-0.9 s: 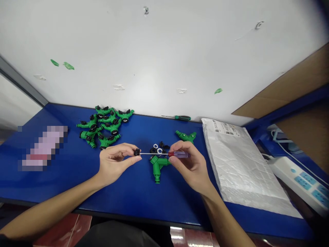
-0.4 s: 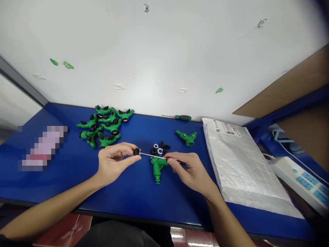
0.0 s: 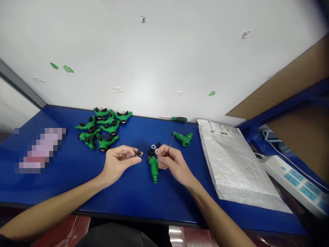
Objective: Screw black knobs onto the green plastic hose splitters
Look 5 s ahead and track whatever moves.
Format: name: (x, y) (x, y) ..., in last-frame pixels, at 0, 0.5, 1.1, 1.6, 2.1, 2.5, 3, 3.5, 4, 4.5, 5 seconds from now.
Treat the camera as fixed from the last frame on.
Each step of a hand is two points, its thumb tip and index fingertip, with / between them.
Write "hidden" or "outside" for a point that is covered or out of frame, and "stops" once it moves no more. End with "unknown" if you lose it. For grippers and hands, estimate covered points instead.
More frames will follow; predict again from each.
red-handled screwdriver: (168, 152) (159, 160) (156, 161) (158, 160) (173, 147) (168, 165) (174, 152) (168, 150) (162, 153) (156, 151) (179, 143)
small black knob: (138, 154) (141, 159) (144, 162) (142, 160) (141, 155) (150, 159) hidden hidden hidden hidden hidden
green Y-shaped hose splitter: (154, 165) (154, 165) (154, 165) (154, 165) (154, 165) (154, 165) (152, 163) (141, 155) (137, 155) (137, 158) (131, 157)
left hand: (140, 160)/(134, 157) (143, 166)/(141, 165) (147, 170)/(148, 157) (145, 158)/(144, 163) (145, 160)/(147, 157) (151, 160)/(151, 171) (152, 174)/(153, 159) (138, 160)/(142, 147) (136, 162)/(141, 150) (142, 151)/(144, 152) (135, 145)/(141, 149)
right hand: (157, 154)/(160, 158) (144, 160)/(145, 167) (149, 163)/(150, 171) (153, 161)/(153, 167) (167, 148)/(166, 151) (154, 159)/(153, 163) (171, 152)/(169, 153) (165, 144)/(162, 152) (153, 154)/(154, 154) (157, 150)/(151, 151) (178, 142)/(175, 142)

